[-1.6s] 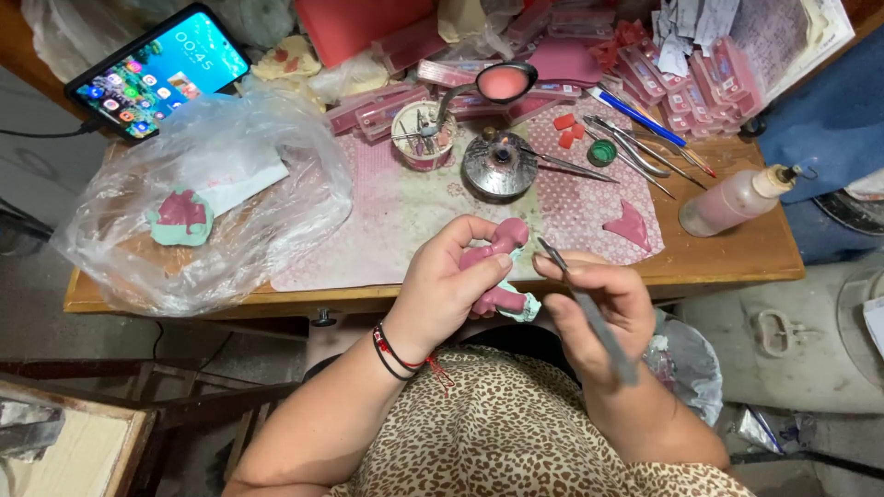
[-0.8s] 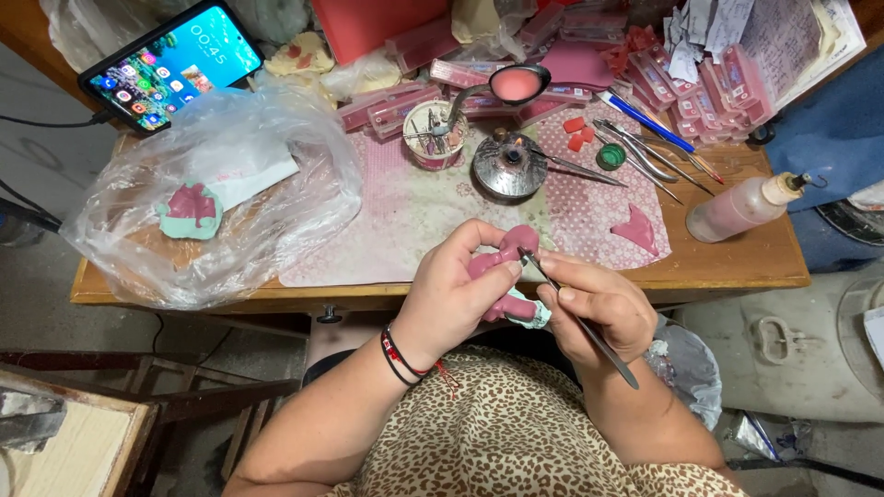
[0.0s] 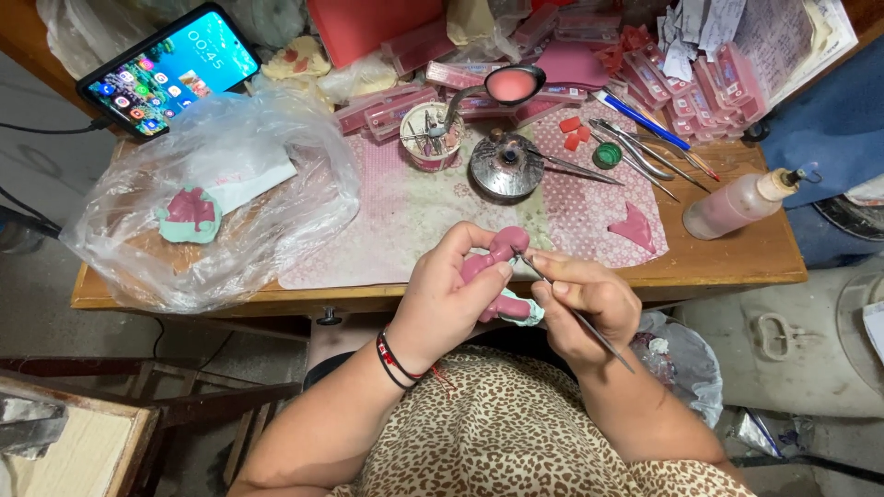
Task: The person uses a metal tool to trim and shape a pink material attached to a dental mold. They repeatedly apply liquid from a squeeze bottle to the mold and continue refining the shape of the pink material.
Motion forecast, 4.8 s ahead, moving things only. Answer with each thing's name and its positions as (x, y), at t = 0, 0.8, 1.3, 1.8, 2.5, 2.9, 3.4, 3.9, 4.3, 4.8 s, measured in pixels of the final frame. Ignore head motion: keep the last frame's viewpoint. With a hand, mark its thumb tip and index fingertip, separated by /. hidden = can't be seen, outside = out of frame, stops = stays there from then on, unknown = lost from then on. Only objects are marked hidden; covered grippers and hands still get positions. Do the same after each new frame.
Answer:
green dental mold with pink wax: (504, 276) (495, 273) (489, 276) (494, 279) (491, 277) (491, 275) (488, 272) stops
metal scalpel: (575, 311) (608, 311) (591, 335) (585, 327) (580, 313) (580, 317) (580, 322) (584, 338) (582, 337) (572, 339)
left hand: (518, 272)/(518, 252) (508, 270)/(513, 243) (495, 277)/(500, 251) (494, 275)/(496, 259) (490, 272)/(490, 259) (491, 273)/(492, 256) (499, 280)/(496, 251) (499, 276)/(500, 251) (499, 278)/(500, 253) (496, 274)/(491, 251)
right hand: (530, 286)/(547, 294) (556, 284)/(576, 290) (523, 306)/(547, 317) (518, 299)/(541, 310) (518, 289)/(541, 300) (523, 292)/(548, 309) (521, 295)/(543, 308) (521, 302)/(542, 315) stops

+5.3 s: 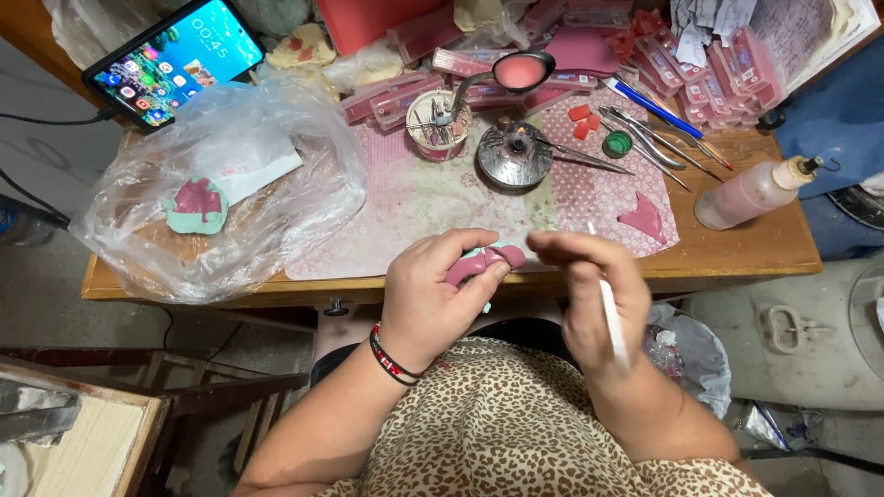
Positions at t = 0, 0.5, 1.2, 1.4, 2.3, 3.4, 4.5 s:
green dental mold with pink wax: (483, 264) (487, 261) (503, 298) (490, 307) (487, 314) (483, 306) (485, 302)
metal scalpel: (608, 297) (693, 314) (708, 368) (607, 338) (610, 343) (598, 364) (586, 371)
left hand: (502, 263)/(493, 237) (505, 268)/(497, 243) (528, 314)/(523, 283) (516, 328)/(516, 295) (515, 330)/(518, 298) (510, 320)/(511, 293) (510, 320)/(508, 286)
right hand: (577, 264)/(552, 248) (631, 289)/(680, 303) (665, 339)/(646, 307) (557, 346)/(562, 329) (538, 336)/(570, 345) (531, 337)/(557, 352) (523, 336)/(545, 350)

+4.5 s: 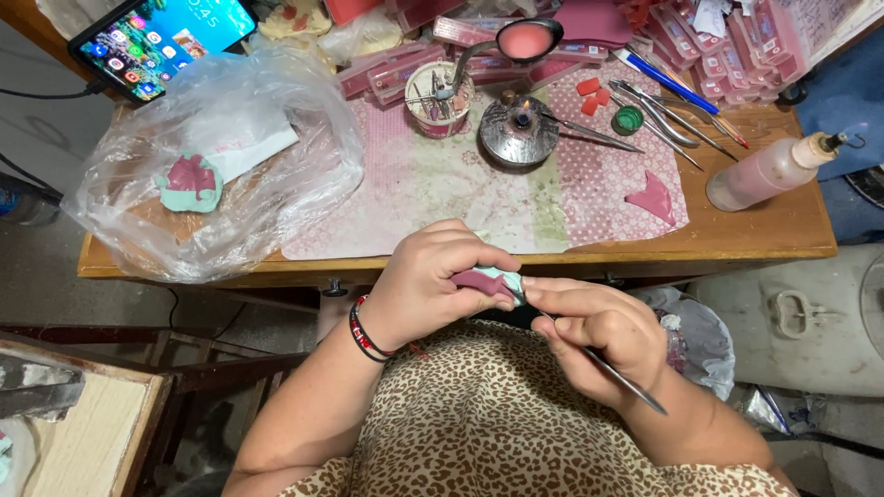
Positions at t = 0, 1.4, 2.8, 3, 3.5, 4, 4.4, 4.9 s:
green dental mold with pink wax: (489, 283) (510, 241) (479, 211) (478, 209) (477, 210) (474, 214) (483, 226) (490, 232)
metal scalpel: (594, 355) (598, 271) (609, 284) (603, 277) (609, 283) (619, 306) (789, 231) (745, 249)
translucent squeeze bottle with nozzle: (767, 173) (767, 173) (550, 250) (543, 243) (548, 249) (555, 271) (764, 171) (758, 159)
left hand: (515, 302)/(514, 266) (510, 246)/(483, 195) (467, 211)/(447, 160) (450, 215)/(451, 165) (445, 217)/(448, 166) (475, 222)/(441, 165) (504, 230)/(482, 226) (510, 232)/(502, 228)
right hand: (528, 318)/(551, 333) (535, 257)/(585, 249) (534, 278)/(599, 278) (534, 269)/(598, 273) (543, 270)/(601, 280) (544, 291)/(603, 299) (741, 183)/(809, 202) (794, 267)/(744, 223)

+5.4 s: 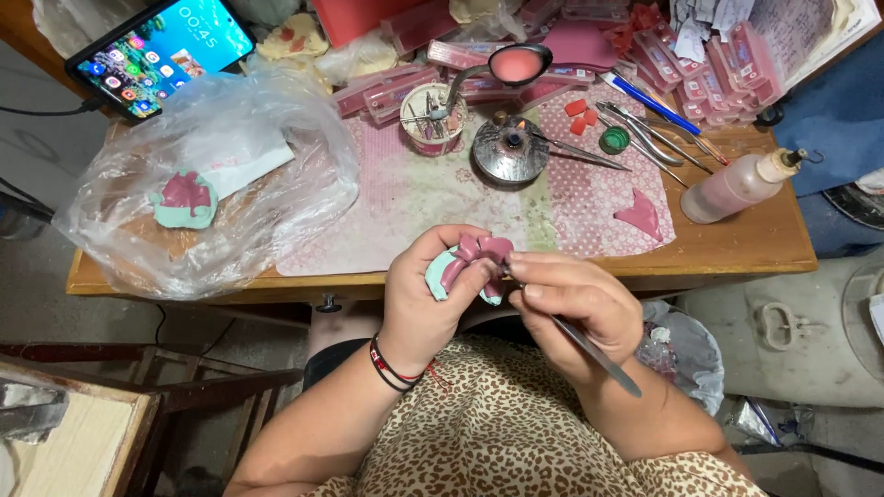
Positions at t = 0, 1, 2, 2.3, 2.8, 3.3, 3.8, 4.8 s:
metal scalpel: (573, 333) (561, 328) (561, 333) (558, 332) (558, 330) (557, 331) (557, 342) (567, 308)
left hand: (494, 262)/(487, 235) (492, 265)/(490, 240) (486, 263)/(476, 240) (480, 261)/(468, 238) (478, 256)/(466, 233) (475, 250)/(464, 228) (472, 252)/(462, 230) (500, 270)/(487, 252)
right hand: (502, 294)/(514, 298) (505, 290)/(519, 306) (501, 291)/(518, 306) (499, 290)/(518, 308) (512, 292)/(526, 303) (514, 299)/(530, 311) (513, 304)/(529, 316) (504, 272)/(546, 293)

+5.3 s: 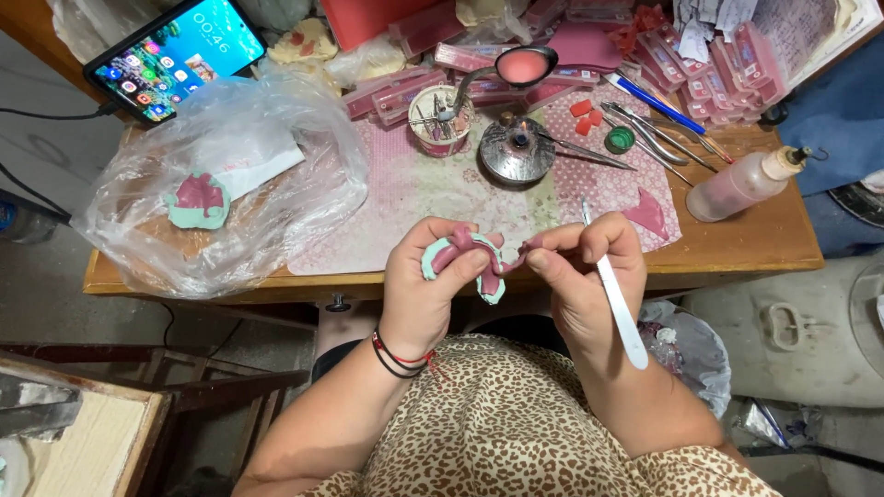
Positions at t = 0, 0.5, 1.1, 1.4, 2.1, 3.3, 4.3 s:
green dental mold with pink wax: (466, 260) (414, 240) (447, 262) (457, 268) (472, 273) (453, 248) (446, 242)
metal scalpel: (612, 286) (669, 280) (597, 314) (567, 292) (709, 298) (624, 210) (574, 302)
translucent squeeze bottle with nozzle: (740, 185) (740, 185) (740, 185) (740, 185) (740, 185) (553, 189) (506, 265)
narrow pink wax strip: (518, 255) (588, 235) (590, 222) stops
left hand: (486, 256)/(473, 234) (426, 230)/(411, 215) (466, 257)/(453, 234) (483, 268)/(469, 237) (481, 271)/(477, 243) (446, 246)/(442, 192) (417, 227)/(439, 185)
right hand: (528, 251)/(587, 263) (608, 217)/(666, 237) (511, 279)/(559, 285) (495, 285)/(533, 275) (675, 241)/(709, 272) (548, 188)/(570, 192) (512, 292)/(566, 286)

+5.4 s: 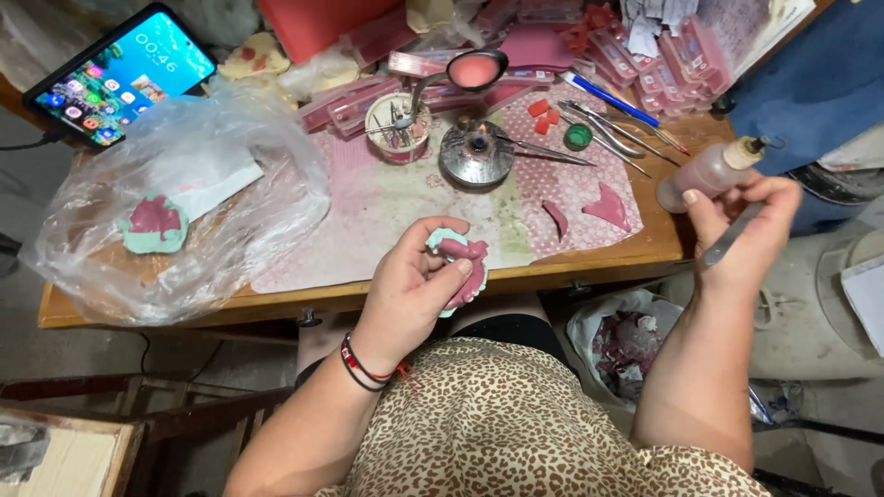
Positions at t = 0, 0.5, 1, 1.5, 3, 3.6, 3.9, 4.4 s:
green dental mold with pink wax: (459, 265) (462, 268) (457, 265) (457, 267) (452, 280) (455, 289) stops
metal scalpel: (736, 231) (590, 287) (533, 338) (525, 343) (550, 332) (603, 279) (549, 304) (686, 274)
left hand: (470, 266)/(467, 232) (463, 264)/(460, 231) (463, 262)/(457, 228) (459, 263)/(453, 234) (454, 275)/(452, 247) (457, 291)/(465, 253) (458, 287)/(463, 252) (466, 293)/(472, 258)
right hand: (691, 195)/(750, 200) (543, 283)/(555, 259) (471, 294)/(495, 310) (469, 290)/(490, 309) (491, 295)/(503, 315) (553, 251)/(534, 245) (482, 290)/(522, 288) (621, 241)/(679, 244)

